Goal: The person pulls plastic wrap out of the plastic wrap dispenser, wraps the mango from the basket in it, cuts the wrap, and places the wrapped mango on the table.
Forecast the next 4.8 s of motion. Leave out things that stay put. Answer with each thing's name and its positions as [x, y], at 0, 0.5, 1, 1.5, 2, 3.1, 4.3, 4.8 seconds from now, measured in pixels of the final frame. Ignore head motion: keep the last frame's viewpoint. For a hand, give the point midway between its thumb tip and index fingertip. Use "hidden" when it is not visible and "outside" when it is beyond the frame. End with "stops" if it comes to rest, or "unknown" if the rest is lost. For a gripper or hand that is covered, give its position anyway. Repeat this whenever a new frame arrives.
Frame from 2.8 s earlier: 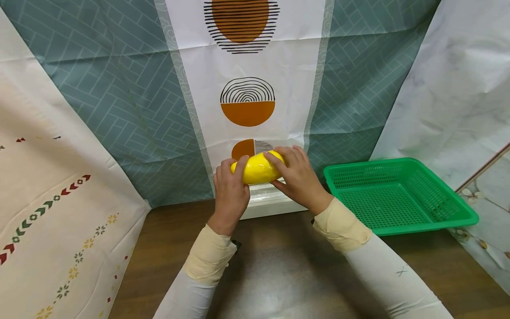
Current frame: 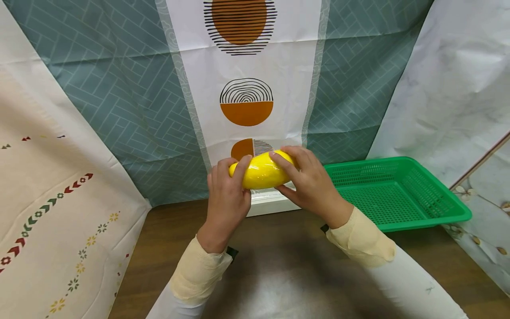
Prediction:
yellow mango: [261, 171] [264, 182] [267, 201] [269, 218] [272, 238] [271, 257] [276, 258] [276, 256]
clear plastic wrap sheet: [265, 194] [266, 204] [267, 196] [268, 201] [269, 212] [271, 224] stops
left hand: [245, 172] [247, 185] [249, 203] [251, 219] [255, 240] [255, 261] [273, 259] [272, 256]
right hand: [272, 172] [274, 184] [278, 204] [279, 220] [279, 240] [276, 257] stops

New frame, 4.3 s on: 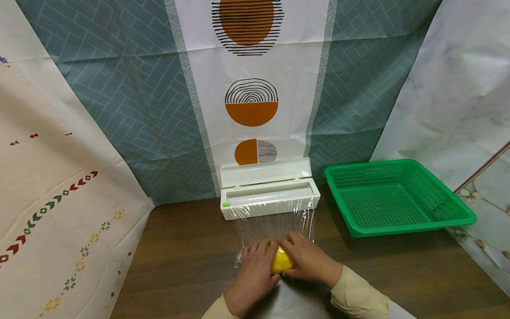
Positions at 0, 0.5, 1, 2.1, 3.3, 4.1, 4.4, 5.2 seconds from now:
yellow mango: [279, 259] [279, 257] [277, 254] [275, 245] [274, 232] [273, 223] [273, 219] [270, 215]
clear plastic wrap sheet: [275, 225] [275, 224] [275, 223] [275, 220] [275, 216] [273, 214] stops
left hand: [276, 260] [276, 257] [274, 255] [272, 245] [269, 234] [267, 225] [264, 220] [264, 220]
right hand: [277, 258] [277, 254] [274, 253] [274, 246] [272, 230] [272, 228] [272, 227] [272, 222]

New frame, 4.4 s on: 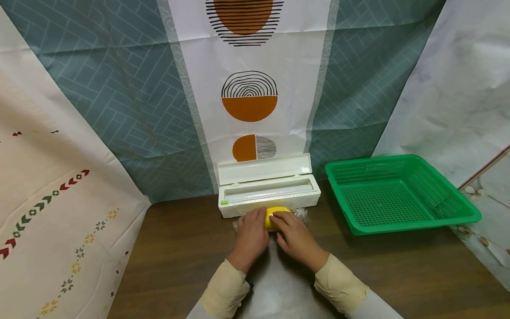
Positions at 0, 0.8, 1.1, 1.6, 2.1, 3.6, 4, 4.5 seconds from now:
yellow mango: [273, 218] [269, 213] [269, 214] [269, 212] [269, 210] [267, 196] [266, 186] [264, 179]
clear plastic wrap sheet: [273, 212] [271, 209] [270, 208] [270, 208] [270, 206] [268, 196] [267, 189] [266, 186]
left hand: [263, 219] [263, 219] [262, 217] [263, 212] [263, 212] [256, 198] [255, 189] [253, 180]
right hand: [271, 226] [271, 220] [270, 218] [270, 213] [270, 208] [274, 196] [273, 187] [271, 177]

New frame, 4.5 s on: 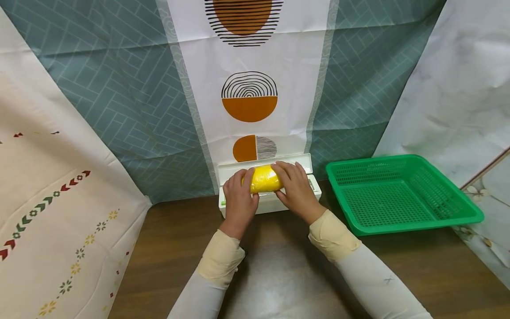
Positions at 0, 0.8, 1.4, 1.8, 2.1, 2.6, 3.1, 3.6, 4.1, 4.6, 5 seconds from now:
yellow mango: [265, 179] [265, 175] [266, 173] [267, 174] [267, 176] [269, 185] [272, 207] [273, 223] [274, 232] [272, 231] [272, 228]
clear plastic wrap sheet: [266, 186] [267, 186] [268, 185] [268, 186] [269, 187] [270, 192] [272, 204] [273, 212] [273, 216] stops
left hand: [253, 180] [253, 177] [253, 175] [254, 176] [253, 178] [256, 188] [258, 209] [260, 228] [260, 234] [260, 233] [259, 230]
right hand: [271, 178] [273, 174] [274, 173] [275, 174] [276, 175] [277, 186] [281, 208] [282, 225] [280, 232] [278, 231] [277, 228]

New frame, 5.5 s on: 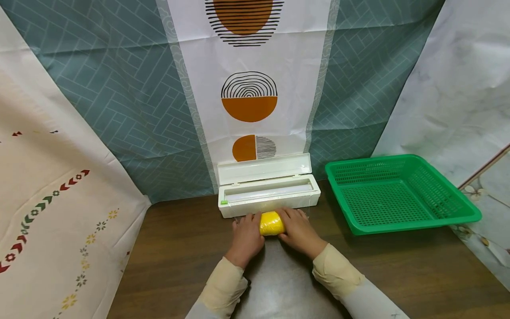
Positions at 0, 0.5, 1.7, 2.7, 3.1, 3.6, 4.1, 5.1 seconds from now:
yellow mango: [271, 223] [272, 221] [270, 223] [253, 228] stops
clear plastic wrap sheet: [272, 214] [272, 214] [269, 218] [254, 224] stops
left hand: [258, 226] [263, 224] [223, 201] stops
right hand: [275, 224] [272, 222] [272, 224] [260, 215] [248, 212] [236, 208] [227, 205] [222, 204]

